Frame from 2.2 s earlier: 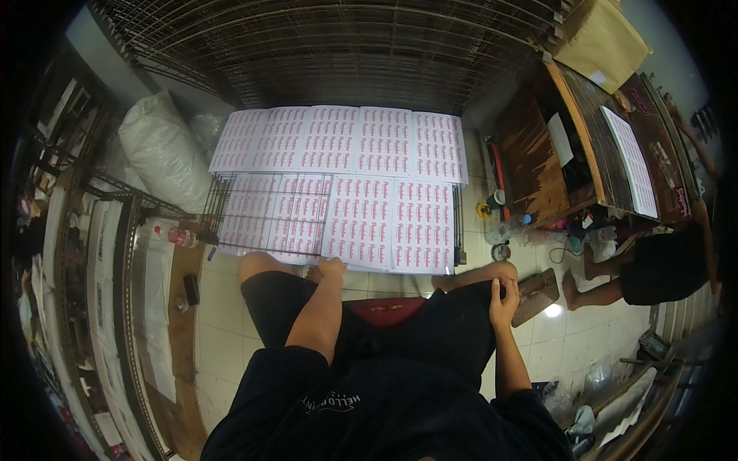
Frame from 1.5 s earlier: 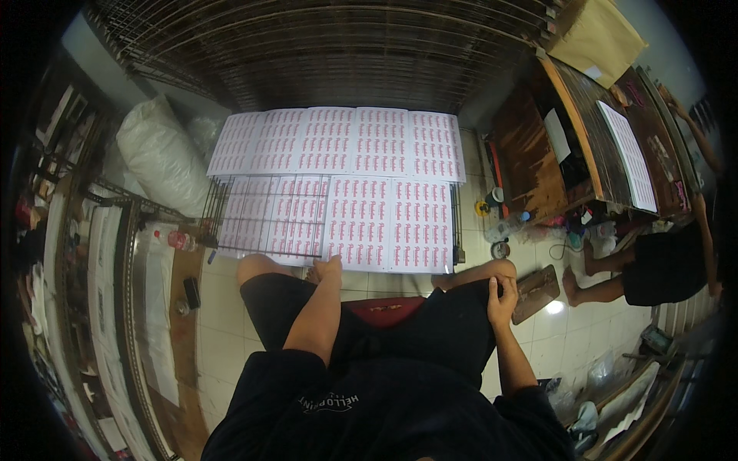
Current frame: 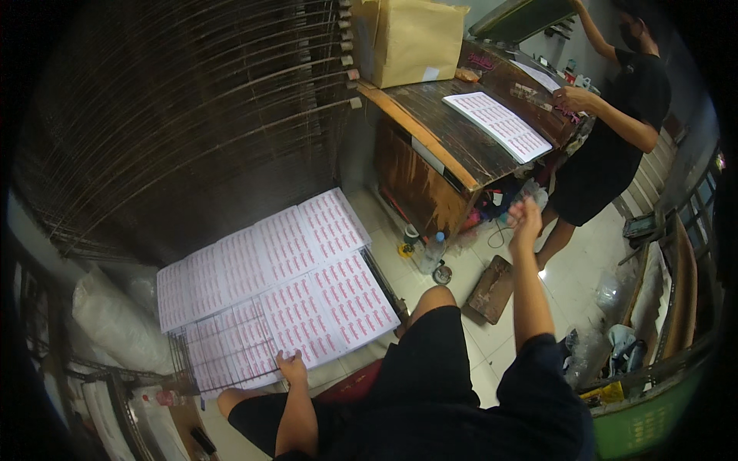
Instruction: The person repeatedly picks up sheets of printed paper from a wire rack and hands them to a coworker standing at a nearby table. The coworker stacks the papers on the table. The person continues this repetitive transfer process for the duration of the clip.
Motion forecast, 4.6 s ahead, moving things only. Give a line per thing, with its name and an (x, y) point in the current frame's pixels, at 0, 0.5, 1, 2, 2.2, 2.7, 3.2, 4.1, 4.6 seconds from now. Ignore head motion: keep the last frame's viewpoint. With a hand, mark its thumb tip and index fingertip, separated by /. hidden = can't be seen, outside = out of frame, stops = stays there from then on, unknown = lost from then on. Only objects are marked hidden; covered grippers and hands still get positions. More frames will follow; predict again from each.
white sheet with red print: hidden (495, 133) (472, 142) (249, 305) (245, 335) (251, 340) stops
left hand: (299, 351)/(280, 350) (294, 354)/(276, 351) (324, 340)/(307, 329) (251, 363)/(237, 361) (244, 378)/(232, 376) (248, 381)/(241, 381) (252, 379)/(245, 378) (312, 348)/(303, 335) (353, 358)/(337, 348)
right hand: (530, 199)/(524, 198) (561, 147)/(536, 143) (505, 185)/(505, 173) (455, 294)/(456, 279) (456, 294)/(457, 286) stops

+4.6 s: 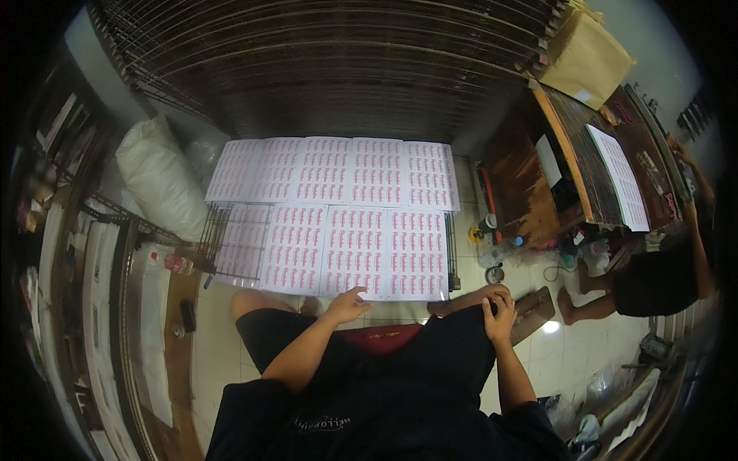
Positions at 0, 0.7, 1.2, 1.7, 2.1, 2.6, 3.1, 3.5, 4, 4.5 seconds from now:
white sheet with red print: hidden hidden hidden (615, 181) (600, 169) (536, 171) (423, 157) (224, 225) (240, 247) (247, 244)
left hand: (372, 306)/(364, 289) (371, 309)/(363, 295) (367, 308)/(359, 292) (363, 306)/(355, 292) (364, 307)/(356, 290) (441, 285)/(434, 251) (389, 262)/(387, 242) (219, 276)/(215, 269) (236, 287)/(230, 288) (243, 284)/(238, 284)
right hand: (485, 301)/(491, 296) (485, 301)/(494, 294) (638, 252)/(632, 247) (663, 240)/(637, 232) (613, 210)/(611, 202) (521, 261)/(531, 243) (431, 313)/(444, 275) (502, 308)/(510, 298) stops

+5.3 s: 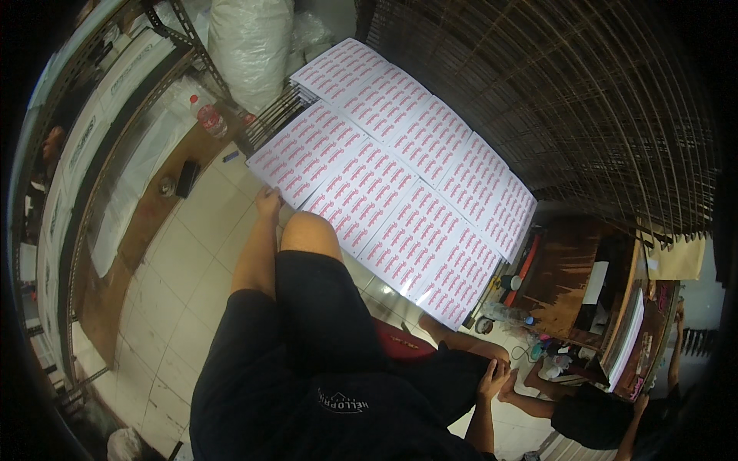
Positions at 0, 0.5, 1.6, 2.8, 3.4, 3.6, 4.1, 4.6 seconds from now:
wire drying rack shelf: hidden (530, 85) (414, 179) (423, 179) stops
white sheet with red print: hidden hidden hidden (632, 357) (591, 317) (570, 272) (527, 221) (522, 214)
left hand: (277, 186)/(272, 183) (317, 183)/(315, 170) (378, 271)/(371, 261) (368, 267)/(365, 246) (323, 254)/(317, 243) (315, 250)/(311, 242) (308, 249)/(302, 239) (316, 248)/(308, 236)
right hand: (494, 361)/(496, 359) (571, 286)/(583, 278) (420, 312)/(432, 297) (610, 385)/(615, 379) (554, 369)/(561, 359) (542, 315)/(549, 309) (506, 241)/(513, 242) (499, 237)/(504, 241)

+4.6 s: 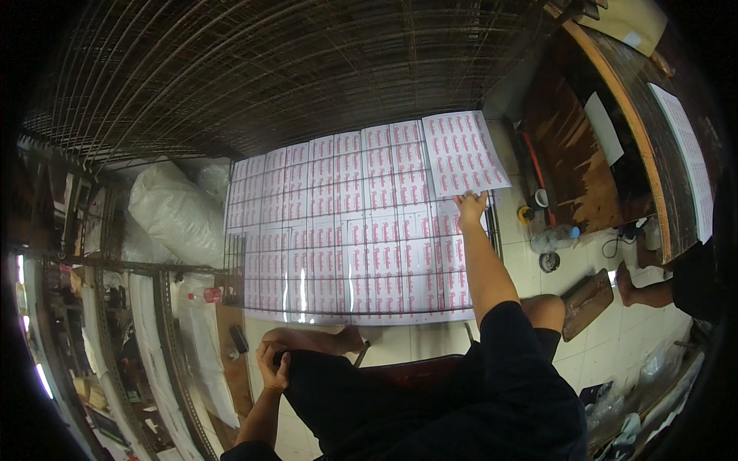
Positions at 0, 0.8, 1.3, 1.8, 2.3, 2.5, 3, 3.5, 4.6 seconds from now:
white sheet with red print: hidden hidden hidden hidden hidden hidden hidden (702, 166) (557, 231)
left hand: (290, 356)/(284, 350) (290, 354)/(284, 348) (290, 355)/(283, 348) (290, 353)/(284, 347) (309, 346)/(298, 339) (361, 354)/(348, 338) (380, 334)/(374, 317) (378, 336)/(372, 319) (486, 348)/(480, 318)
right hand: (467, 191)/(479, 186) (470, 192)/(479, 200) (473, 189)/(480, 200) (468, 208)/(473, 215) (555, 254)/(548, 245) (601, 285)/(596, 273) (711, 275)/(703, 254) unknown

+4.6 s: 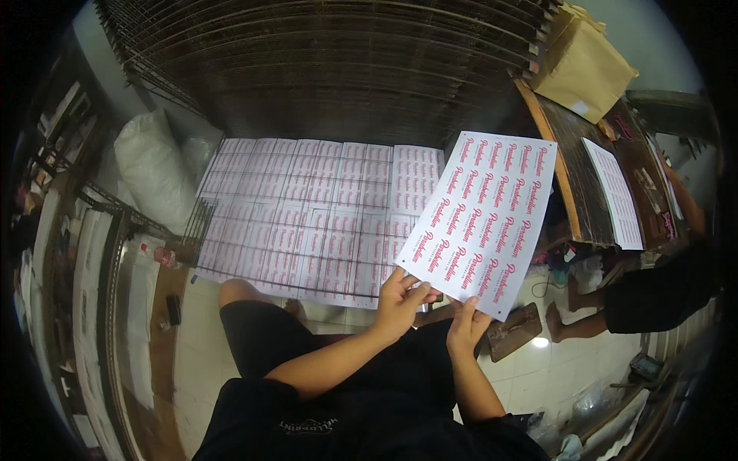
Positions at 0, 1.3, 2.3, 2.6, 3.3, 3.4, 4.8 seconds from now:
white sheet with red print: (484, 219) (362, 168) stops
left hand: (427, 284)/(423, 262) (342, 207)/(334, 200) (344, 206)/(339, 201) (346, 207)/(337, 203) (362, 258)/(358, 250) (363, 275)/(360, 265) (271, 301)/(277, 295)
right hand: (470, 298)/(479, 282) (462, 336)/(479, 323) (463, 336)/(480, 323) (464, 336)/(480, 323) (461, 336)/(478, 323) (461, 337)/(478, 323) (639, 245)/(630, 233)

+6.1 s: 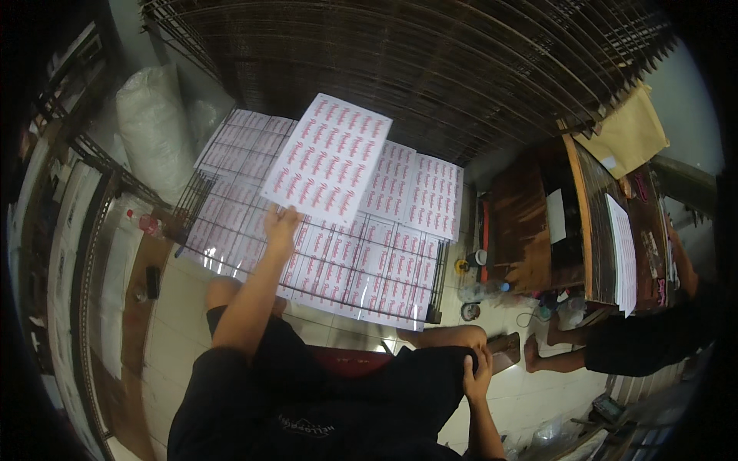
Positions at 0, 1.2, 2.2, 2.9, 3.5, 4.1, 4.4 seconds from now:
left hand: (295, 209)/(288, 196) (302, 193)/(299, 189) (302, 194)/(298, 187) (315, 217)/(306, 218) (330, 271)/(322, 272) (341, 325)/(341, 318) (345, 338)/(331, 321)
right hand: (466, 357)/(475, 346) (476, 355)/(479, 348) (477, 355)/(480, 348) (468, 355)/(475, 348) (460, 358)/(469, 351) (598, 334)/(595, 325) (648, 342)/(632, 322)

